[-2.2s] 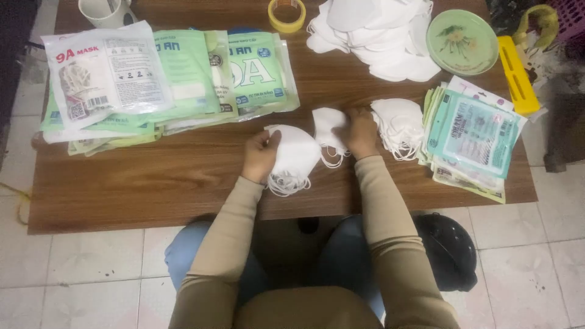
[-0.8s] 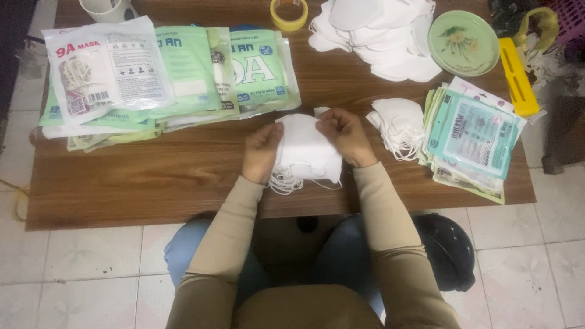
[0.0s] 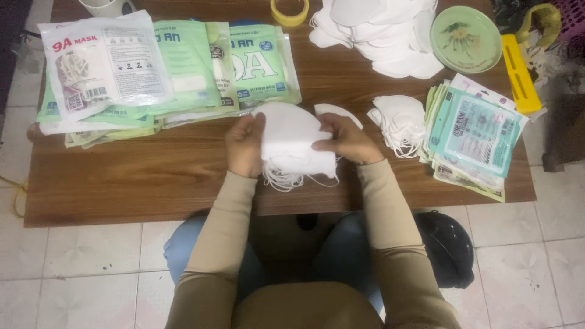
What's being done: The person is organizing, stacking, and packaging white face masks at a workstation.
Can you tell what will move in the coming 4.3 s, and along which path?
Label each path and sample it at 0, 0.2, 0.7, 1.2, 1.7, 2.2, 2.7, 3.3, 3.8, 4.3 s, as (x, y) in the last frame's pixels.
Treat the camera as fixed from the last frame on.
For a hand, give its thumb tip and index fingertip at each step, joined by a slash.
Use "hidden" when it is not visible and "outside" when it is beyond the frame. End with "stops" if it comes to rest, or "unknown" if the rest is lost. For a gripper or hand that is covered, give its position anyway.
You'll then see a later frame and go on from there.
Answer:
large stack of white masks: (286, 160) (276, 142) (275, 142) (286, 143) (291, 144) (289, 143) (292, 147) (295, 158) (289, 147) (289, 149)
white face mask: (298, 143) (320, 141) (322, 129) (290, 133) (291, 131) hidden hidden hidden hidden hidden
white face mask: (340, 115) (340, 115) (340, 115) (340, 115) (340, 115) (336, 125) (341, 126) (329, 138) (305, 138) hidden
left hand: (263, 113)/(267, 113) (242, 109)/(246, 107) (249, 111)/(251, 108) (260, 119)/(267, 115) (276, 128)/(284, 117) (272, 122)/(273, 112) (276, 122)/(276, 115) (281, 114)/(294, 123) (277, 120)/(281, 122) (284, 121)/(279, 124)
right hand: (311, 145)/(311, 122) (329, 134)/(331, 119) (333, 112)/(335, 103) (304, 118)/(307, 114) (314, 117)/(319, 97) (341, 125)/(351, 112) (344, 123)/(349, 118) (317, 127)/(319, 115) (305, 126)/(306, 112) (298, 131)/(305, 116)

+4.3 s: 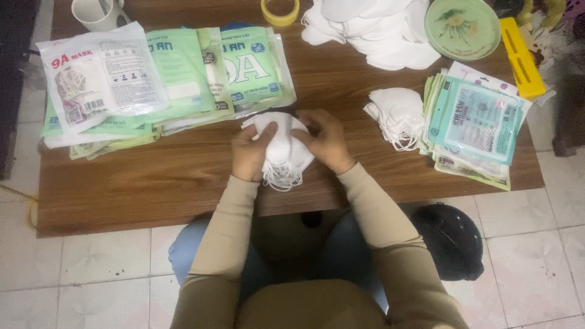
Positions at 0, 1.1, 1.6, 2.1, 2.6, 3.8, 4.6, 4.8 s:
small stack of white masks: (398, 116) (398, 116) (397, 109) (366, 132) (364, 134) (365, 141) stops
left hand: (277, 121)/(273, 124) (296, 133)/(292, 133) (272, 125)/(268, 109) (275, 129)/(274, 118) (277, 128)/(277, 119) (280, 124)/(280, 126) (280, 123)/(278, 125) (273, 126)/(270, 124)
right hand: (291, 130)/(298, 115) (301, 128)/(301, 128) (380, 120)/(381, 113) (363, 123)/(382, 102) (362, 122)/(385, 99) (313, 123)/(314, 113) (364, 127)/(376, 113) (366, 113)/(375, 107)

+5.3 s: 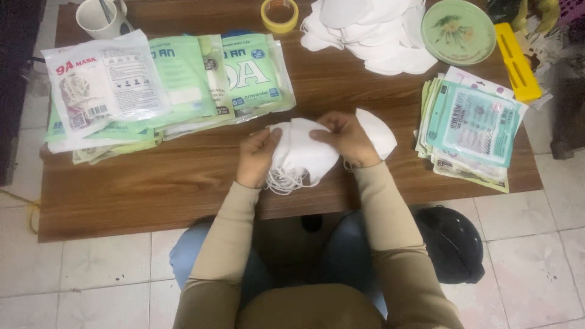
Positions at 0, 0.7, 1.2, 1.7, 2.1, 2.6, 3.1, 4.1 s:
white face mask: (309, 148) (298, 147) (290, 140) (291, 141) (290, 140) hidden hidden hidden
white face mask: hidden hidden (363, 131) (364, 127) (359, 131) (349, 121) (302, 152) (289, 138)
left hand: (283, 128)/(288, 130) (282, 129)/(291, 130) (259, 121)/(267, 119) (260, 122)/(268, 123) (261, 122)/(269, 123) (261, 123)/(270, 124) (280, 130)/(285, 131) (259, 121)/(265, 117)
right hand: (310, 133)/(313, 126) (319, 123)/(319, 120) (358, 140)/(373, 123) (364, 134)/(376, 114) (374, 125)/(372, 116) (367, 106)/(367, 100) (308, 133)/(307, 129) (360, 143)/(367, 120)

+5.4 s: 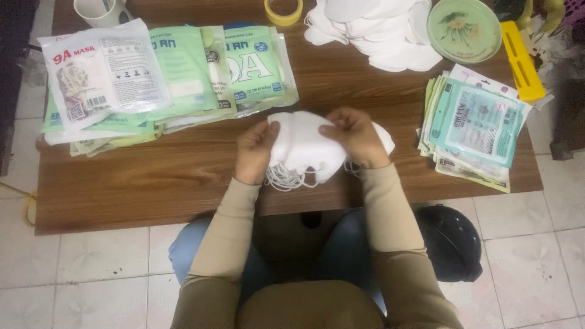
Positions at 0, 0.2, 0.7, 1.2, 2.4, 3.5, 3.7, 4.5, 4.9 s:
white face mask: (315, 144) (306, 148) (297, 138) (292, 134) hidden hidden hidden hidden hidden
white face mask: hidden hidden hidden (362, 136) (326, 141) (291, 130) stops
left hand: (278, 121)/(283, 120) (283, 124)/(287, 123) (271, 119)/(276, 116) (260, 113)/(266, 114) (275, 121)/(278, 118) (263, 115)/(265, 110) stops
right hand: (318, 129)/(322, 120) (308, 132)/(312, 126) (340, 114)/(343, 107) (361, 138)/(375, 122) (329, 127)/(332, 119) (369, 137)/(378, 124) (367, 136)/(378, 125) (365, 131)/(372, 120) (368, 131)/(371, 118)

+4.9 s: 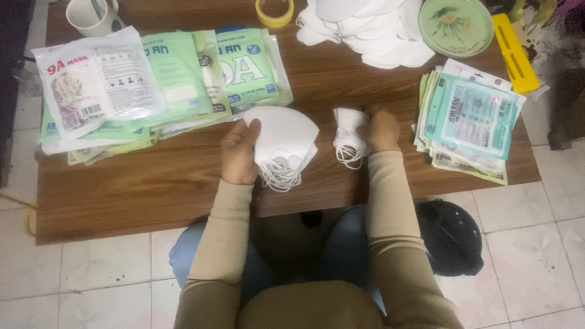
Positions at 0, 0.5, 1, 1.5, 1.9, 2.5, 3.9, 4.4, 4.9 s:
large stack of white masks: (282, 145) (282, 146) (288, 155) (291, 153) (288, 149) stops
white face mask: (352, 126) (354, 103) (298, 143) (297, 144) (292, 140) (291, 140) hidden hidden hidden
white face mask: hidden hidden hidden hidden (352, 128) (351, 129) (306, 146) (293, 140) (290, 142)
left hand: (257, 118)/(259, 113) (256, 120)/(258, 115) (274, 125)/(274, 119) (278, 129)/(277, 121) (268, 124)/(270, 119) (265, 124)/(267, 117) (279, 129)/(283, 123) (267, 122)/(269, 121) (266, 125)/(266, 129)
right hand: (363, 129)/(365, 116) (366, 102)/(368, 99) (304, 132)/(309, 127) (312, 123)/(312, 119) (352, 136)/(364, 124) (353, 134)/(366, 120) (310, 136)/(315, 122) (348, 110)/(349, 106) (352, 134)/(365, 118)

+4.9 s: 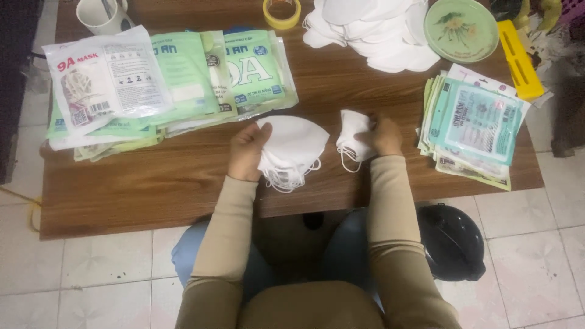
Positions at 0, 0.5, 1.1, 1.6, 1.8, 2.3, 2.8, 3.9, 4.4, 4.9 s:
large stack of white masks: (291, 153) (292, 153) (293, 161) (297, 155) (293, 150) (281, 146) (282, 143) (291, 162) (286, 147) (285, 146)
white face mask: (356, 133) (342, 128) (312, 148) (307, 142) (299, 135) (276, 124) (277, 126) hidden hidden hidden
white face mask: hidden hidden (368, 132) (368, 132) (368, 132) (358, 133) (365, 109) (302, 151) (284, 134) (283, 134)
left hand: (272, 125)/(272, 128) (272, 128)/(271, 130) (290, 133)/(296, 140) (279, 130)/(289, 128) (264, 124)/(269, 121) (251, 112)/(256, 107) (248, 115)/(257, 109) (288, 130)/(293, 129) (256, 118)/(264, 112) (254, 117)/(260, 113)
right hand: (356, 136)/(370, 121) (344, 119)/(348, 109) (313, 137)/(317, 128) (308, 138)/(308, 127) (336, 116)/(335, 114) (364, 134)/(375, 119) (367, 118)/(377, 110) (310, 146)/(312, 141) (366, 121)/(381, 114) (362, 116)/(368, 113)

